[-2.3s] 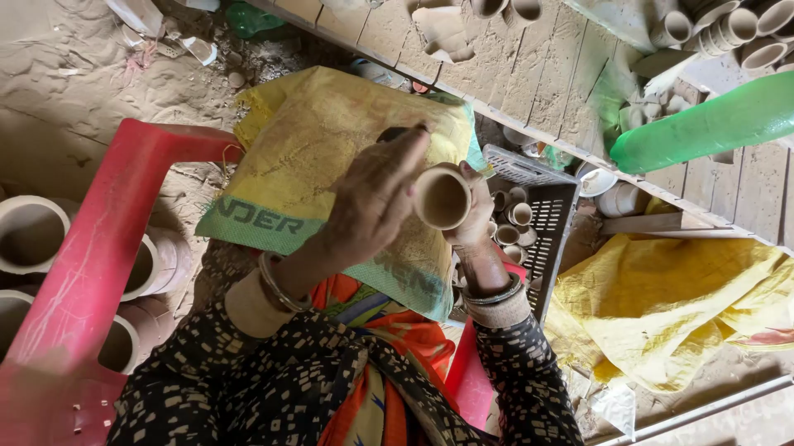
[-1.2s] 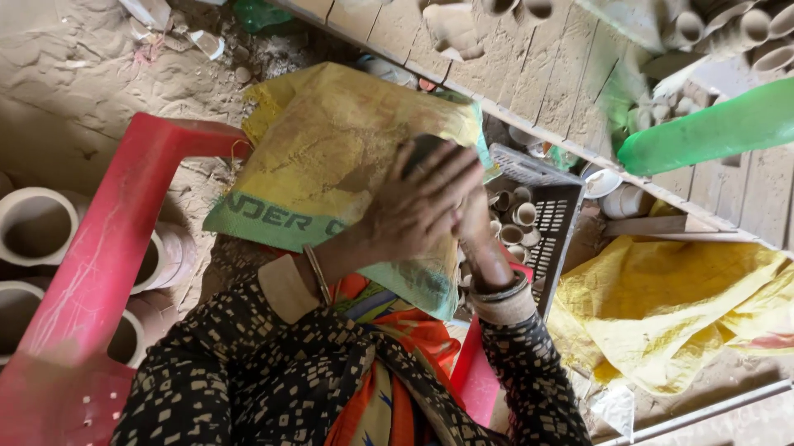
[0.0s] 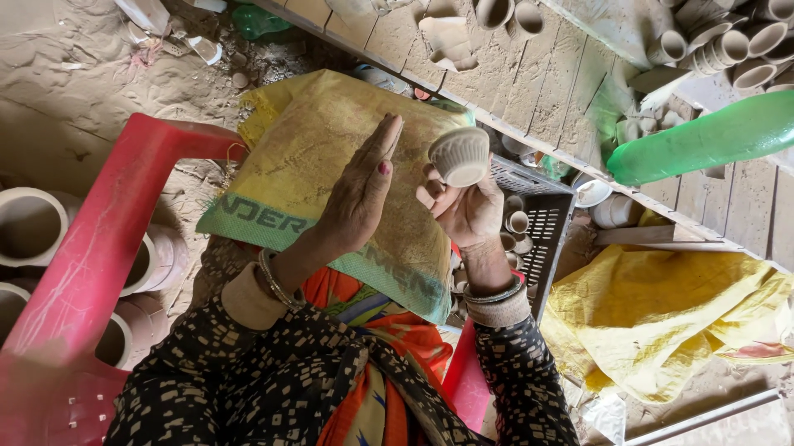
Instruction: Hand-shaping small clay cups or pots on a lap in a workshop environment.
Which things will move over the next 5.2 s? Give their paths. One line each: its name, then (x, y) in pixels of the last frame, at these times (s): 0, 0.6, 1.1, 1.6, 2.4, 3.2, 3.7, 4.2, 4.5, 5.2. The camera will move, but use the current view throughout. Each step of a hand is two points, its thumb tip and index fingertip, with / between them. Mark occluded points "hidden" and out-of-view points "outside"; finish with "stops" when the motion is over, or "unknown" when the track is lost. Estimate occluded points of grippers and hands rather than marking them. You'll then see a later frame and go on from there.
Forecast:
small ribbed clay cup: (460, 156) (427, 163) (441, 178) (437, 177) (430, 175) hidden hidden (447, 186) (388, 202) (438, 193)
rounded sandpaper piece: (387, 146) (390, 152) (382, 156) (384, 141) (398, 143) (399, 158) (385, 161) (401, 163) (387, 164) (399, 174)
left hand: (384, 164)/(391, 116) (379, 162)/(402, 119) (429, 199)/(429, 146) (416, 150)/(406, 108) (386, 134)/(415, 100) (430, 188)/(439, 143) (423, 187)/(418, 136) (437, 200)/(436, 142) (378, 150)/(403, 134) (429, 205)/(429, 153)
right hand: (484, 164)/(450, 149) (446, 186)/(431, 180) (434, 192)/(433, 188) (409, 208)/(408, 198) (431, 206)/(434, 179) (420, 208)/(415, 192) (427, 198)/(428, 200) (420, 200)/(413, 187) (378, 235)/(387, 204) (419, 202)/(415, 194)

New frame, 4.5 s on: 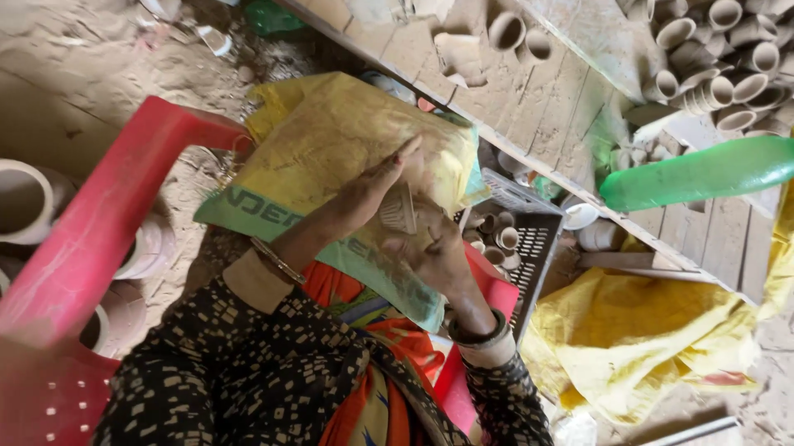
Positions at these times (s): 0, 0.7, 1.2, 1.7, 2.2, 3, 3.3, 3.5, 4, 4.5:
small ribbed clay cup: (402, 208) (446, 205) (447, 186) (434, 177) (395, 221) (408, 207) (434, 177) (382, 208) (461, 183) (419, 194)
rounded sandpaper piece: (402, 171) (415, 182) (416, 188) (405, 214) (394, 188) (392, 181) (407, 214) (375, 159) (389, 164) (405, 159)
left hand: (396, 157)/(420, 143) (442, 215)/(446, 164) (426, 207)/(431, 160) (401, 175)/(402, 161) (375, 153)/(396, 143) (376, 155)/(424, 152) (399, 176)/(423, 185) (345, 130)/(376, 143) (371, 144)/(395, 114) (387, 166)/(412, 126)
right hand: (388, 240)/(400, 211) (428, 211)/(425, 203) (434, 207)/(441, 199) (423, 198)/(433, 205) (382, 247)/(394, 223) (415, 210)/(427, 210) (427, 198)/(438, 198) (386, 241)/(388, 231) (483, 192)/(461, 169) (431, 219)/(431, 193)

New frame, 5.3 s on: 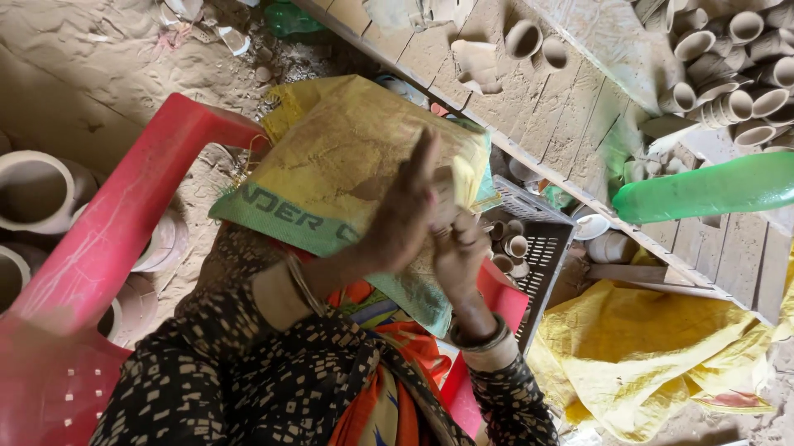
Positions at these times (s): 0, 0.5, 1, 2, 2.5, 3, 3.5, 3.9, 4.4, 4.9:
small ribbed clay cup: (443, 198) (435, 178) (515, 196) outside stops
small ribbed clay cup: (552, 55) (552, 55) (552, 55) (552, 55) (552, 55) (552, 55) (552, 55) (552, 55) (586, 78) (549, 103)
rounded sandpaper piece: (422, 171) (336, 90) (327, 144) hidden hidden hidden (346, 136) (343, 140) (357, 114) (378, 121)
angular sandpaper scrap: hidden hidden hidden hidden outside outside (698, 120) stops
left hand: (430, 174)/(424, 127) (318, 49)/(343, 53) (299, 88)/(323, 85) unknown
right hand: (422, 220)/(428, 206) (431, 203)/(428, 188) (504, 224)/(506, 216) outside outside outside (608, 128)/(606, 135) (568, 92)/(592, 77) (603, 90)/(574, 69) (560, 115)/(545, 88)

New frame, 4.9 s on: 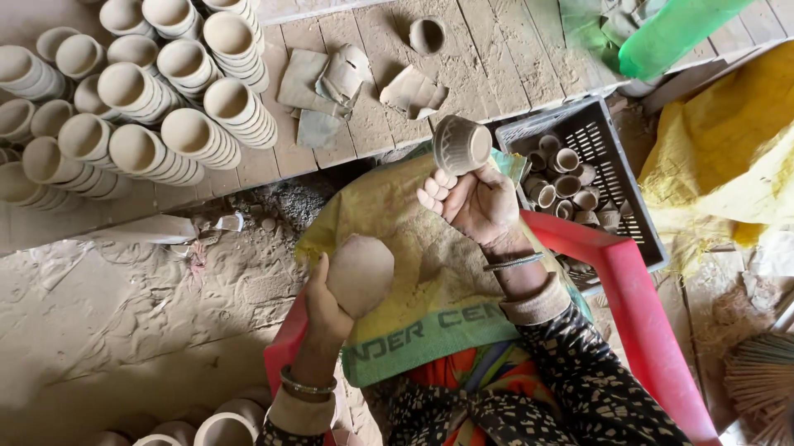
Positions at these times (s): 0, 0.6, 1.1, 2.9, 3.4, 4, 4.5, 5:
small ribbed clay cup: (462, 145) (472, 218) (470, 248) hidden (464, 255) (449, 258) (438, 260) (421, 259)
rounded sandpaper piece: (360, 275) (349, 267) (336, 273) (469, 234) (449, 243) (453, 245) (474, 225) (431, 223)
left hand: (319, 254)/(351, 246) (308, 249)/(338, 237) (307, 271)/(328, 231) (510, 299)/(513, 245) (455, 230)/(443, 210) (504, 292)/(519, 255) (487, 230)/(475, 190) (437, 203)/(444, 187)
right hand: (480, 157)/(448, 157) (505, 192)/(447, 202) (483, 203)/(441, 246) (480, 227)/(451, 221) (470, 230)/(458, 238) (430, 251)/(421, 244) (428, 250)/(425, 249) (440, 249)/(437, 245)

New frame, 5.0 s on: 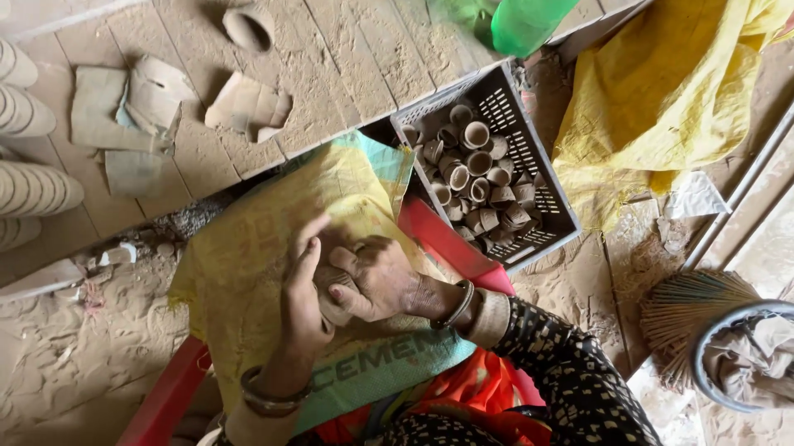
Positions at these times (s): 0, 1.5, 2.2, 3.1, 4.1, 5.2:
small ribbed clay cup: (333, 295) hidden hidden (347, 310) hidden (342, 313)
rounded sandpaper piece: (315, 273) (314, 310) (330, 305) (320, 266) (312, 280) (324, 283)
left hand: (316, 250)/(327, 225) (328, 279)/(303, 244) (310, 265)/(316, 241) (317, 268)/(314, 239) (325, 262)/(326, 230) (307, 259)/(316, 237)
right hand: (343, 287)/(344, 278) (334, 288)/(331, 275) (341, 295)/(344, 290) (338, 295)/(336, 287) (341, 301)/(336, 289) (338, 308)/(339, 290)

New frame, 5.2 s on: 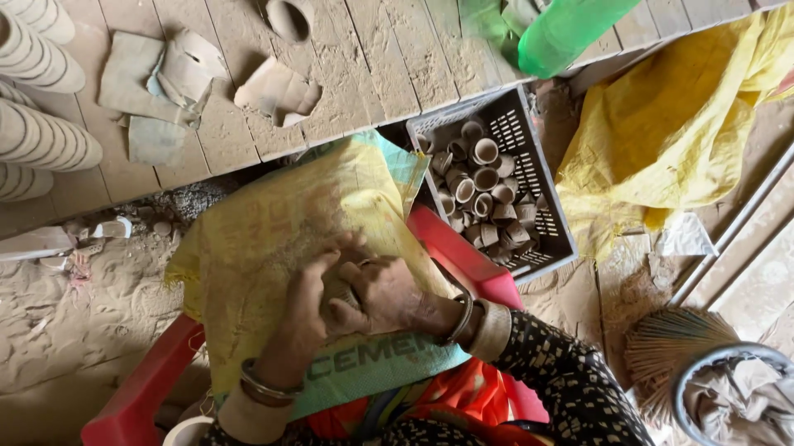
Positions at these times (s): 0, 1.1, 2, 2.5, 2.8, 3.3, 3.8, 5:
small ribbed clay cup: (344, 301) (357, 265) (377, 288) (379, 299) (367, 295) (372, 283) (376, 297) (376, 282)
rounded sandpaper piece: (333, 266) (292, 284) (360, 327) (359, 327) (292, 314) (355, 326) (340, 326) (336, 320)
left hand: (319, 240)/(331, 220) (300, 291)/(297, 250) (387, 314)/(375, 293) (388, 331)/(382, 304) (365, 325)/(372, 302) (388, 327)/(382, 296) (389, 329)/(385, 307) (375, 321)/(374, 289)
right hand: (341, 295)/(343, 278) (369, 237)/(352, 254) (379, 269)/(359, 264) (374, 282)/(355, 279) (368, 265)/(357, 290) (382, 255)/(356, 261) (367, 293)/(357, 280) (363, 269)/(358, 272)

